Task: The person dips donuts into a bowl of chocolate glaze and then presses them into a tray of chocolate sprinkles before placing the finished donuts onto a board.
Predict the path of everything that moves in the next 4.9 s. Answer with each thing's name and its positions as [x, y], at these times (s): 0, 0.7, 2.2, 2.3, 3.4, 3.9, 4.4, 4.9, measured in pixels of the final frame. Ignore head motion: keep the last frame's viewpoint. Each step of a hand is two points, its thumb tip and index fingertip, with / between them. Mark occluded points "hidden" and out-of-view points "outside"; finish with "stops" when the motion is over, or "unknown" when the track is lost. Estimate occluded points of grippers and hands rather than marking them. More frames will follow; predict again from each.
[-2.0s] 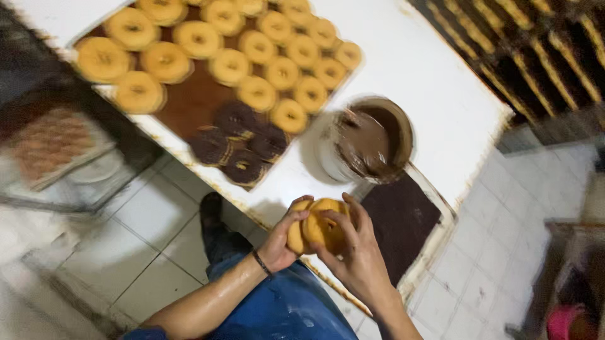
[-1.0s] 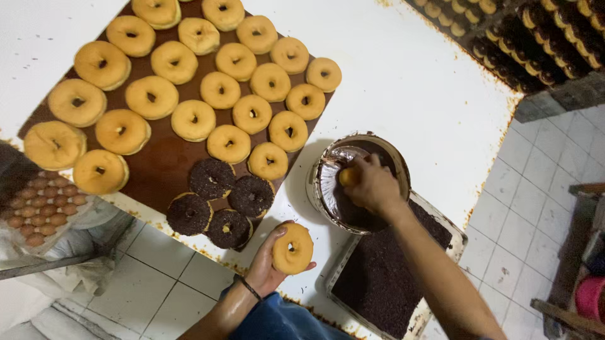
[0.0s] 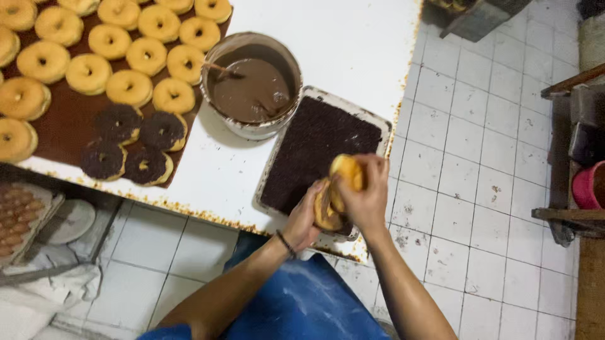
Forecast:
ring donut: [327, 206] [309, 159] [294, 172] [256, 166] [48, 150] stops
ring donut: [346, 178] [347, 165] [370, 181] [332, 167] [68, 115] stops
ring donut: [13, 140] [13, 140] [13, 140] [13, 140] [13, 140] [50, 150] [221, 218] [230, 184]
ring donut: [23, 98] [23, 98] [23, 98] [23, 98] [23, 98] [18, 120] [206, 213] [249, 118]
left hand: [314, 183]/[334, 179] [321, 166]/[311, 156] [286, 167]/[291, 170] [244, 167]/[259, 166] [98, 182]/[105, 183] [56, 155]/[60, 139] [222, 199]/[245, 190] [218, 172]/[242, 170]
right hand: [338, 178]/[355, 163] [340, 164]/[360, 163] [395, 195]/[382, 182] [368, 182]/[354, 171] [142, 110]/[147, 102] [62, 141]/[48, 112] [229, 237]/[231, 182] [255, 149]/[256, 105]

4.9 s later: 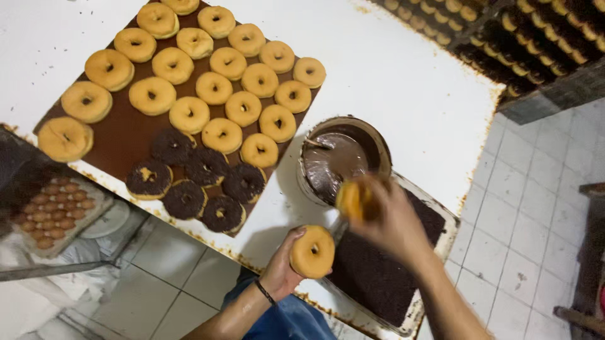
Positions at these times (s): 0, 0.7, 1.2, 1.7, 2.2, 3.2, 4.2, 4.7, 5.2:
ring donut: [312, 251] [322, 230] [391, 267] [413, 289] [368, 272] [385, 254] [137, 175] [110, 167] [110, 167]
ring donut: [355, 200] [391, 207] [442, 306] [440, 263] [399, 285] [443, 281] [162, 139] [134, 135] [134, 135]
ring donut: [65, 139] [65, 139] [65, 139] [65, 139] [65, 139] [65, 139] [65, 139] [65, 139] [119, 158]
ring donut: [86, 101] [86, 101] [86, 101] [86, 101] [86, 101] [86, 101] [86, 101] [86, 101] [119, 136]
left hand: [297, 232]/[316, 230] [300, 218]/[323, 218] [350, 231]/[373, 228] [377, 252]/[385, 244] [345, 274]/[344, 257] [341, 220]/[354, 218] [157, 192]/[171, 189] [151, 176]/[144, 181] [132, 157]/[135, 142]
right hand: [347, 225]/[355, 181] [396, 234]/[384, 201] [409, 301]/[416, 269] [411, 243]/[428, 233] [382, 294]/[387, 272] [447, 276]/[437, 259] [231, 136]/[224, 122] [190, 123]/[202, 112] [155, 153]/[145, 122]

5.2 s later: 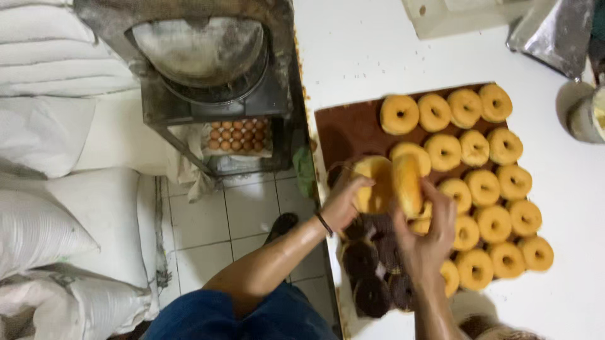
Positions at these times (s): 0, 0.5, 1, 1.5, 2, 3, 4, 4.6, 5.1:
ring donut: [372, 184] outside outside outside outside outside outside outside [353, 136]
ring donut: [407, 185] outside outside outside outside outside outside outside [409, 128]
left hand: [364, 176]/[369, 160] outside outside outside outside outside outside [426, 330]/outside [330, 120]/[338, 127]
right hand: [399, 205]/[424, 181] outside outside/[525, 331] outside outside outside outside outside [409, 148]/[401, 140]

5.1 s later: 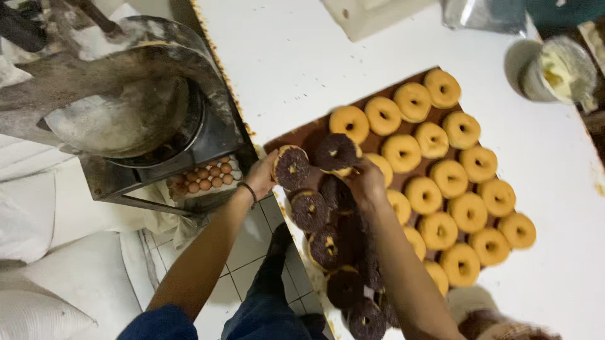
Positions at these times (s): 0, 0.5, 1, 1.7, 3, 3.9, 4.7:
ring donut: [291, 167] [270, 173] stops
ring donut: [336, 153] [313, 167] stops
ring donut: [349, 125] [349, 125] [353, 114] outside outside outside outside
ring donut: [382, 115] [382, 115] [398, 104] outside outside outside outside
left hand: [276, 149]/[288, 152] [271, 171]/[270, 171] [358, 128]/[347, 121] outside outside outside outside
right hand: [356, 160]/[348, 153] [362, 155]/[364, 149] [401, 121]/[424, 109] outside outside outside outside

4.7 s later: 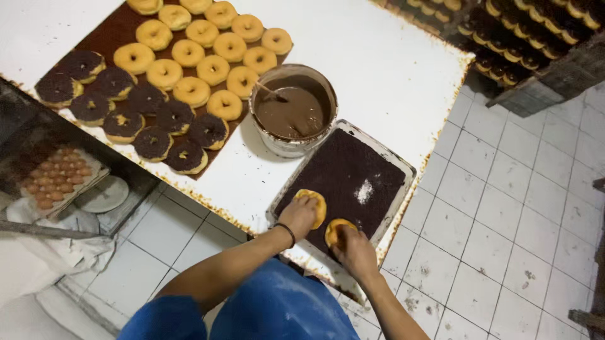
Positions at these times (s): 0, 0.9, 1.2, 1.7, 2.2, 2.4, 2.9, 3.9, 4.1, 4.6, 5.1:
ring donut: [310, 208] [58, 3] [82, 21] [87, 13] [86, 35] stops
ring donut: [339, 233] [208, 33] [131, 11] [146, 29] [112, 16] stops
ring donut: [133, 58] [133, 58] [133, 58] [133, 58] [164, 58] [132, 31] [191, 201] [223, 161] [222, 158] [256, 146] [329, 236]
ring donut: [153, 34] [153, 34] [153, 34] [153, 34] [174, 29] [157, 15] [227, 214] [276, 104] [280, 108] [276, 140] [362, 200]
left hand: [310, 218]/[314, 210] [120, 64]/[152, 63] [124, 44]/[142, 59] [151, 61]/[161, 74] [201, 99]/[202, 95] [181, 78]/[189, 68] [239, 171]/[259, 170] [234, 172]/[251, 175] [236, 168]/[254, 170] [270, 149]/[286, 140] [318, 203]/[339, 197]
right hand: [336, 241]/[342, 223] [314, 120]/[308, 113] [224, 67]/[222, 65] [212, 59]/[208, 53] [221, 70]/[231, 57] [214, 78]/[224, 59] [229, 220]/[236, 187] [291, 140]/[306, 111] [296, 140]/[312, 115] [303, 157]/[315, 136] [359, 186]/[374, 171]

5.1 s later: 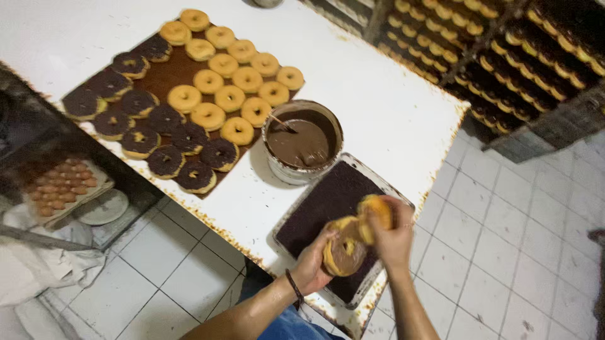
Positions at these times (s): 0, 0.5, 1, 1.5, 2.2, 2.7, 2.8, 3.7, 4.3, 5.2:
ring donut: [344, 247] [323, 212] [319, 228] [337, 232] [316, 223] [191, 141] [167, 142] [182, 82] [159, 78] [159, 78]
ring donut: [374, 217] [367, 233] [348, 242] [365, 200] [372, 215] [245, 107] [209, 92] [201, 70] [177, 61] [177, 61]
ring donut: [183, 98] [183, 98] [183, 98] [183, 98] [183, 98] [183, 98] [183, 98] [183, 98] [210, 103] [247, 195]
ring donut: [208, 81] [208, 81] [208, 81] [208, 81] [208, 81] [208, 81] [208, 81] [214, 82] [217, 83] [243, 167]
left hand: [329, 225]/[348, 220] [327, 216]/[327, 202] [310, 244]/[309, 234] [333, 250]/[330, 241] [319, 225]/[322, 227] [198, 167]/[217, 162] [171, 170]/[191, 165] [205, 100]/[215, 107] [236, 127]/[233, 116] [259, 202]/[269, 207]
right hand: [368, 210]/[382, 197] [363, 230]/[372, 222] [341, 262]/[344, 241] [356, 218]/[359, 199] [401, 234]/[395, 226] [312, 138]/[303, 138] [261, 111]/[254, 110] [252, 106]/[250, 97] [248, 110]/[245, 92] [260, 228]/[270, 192]

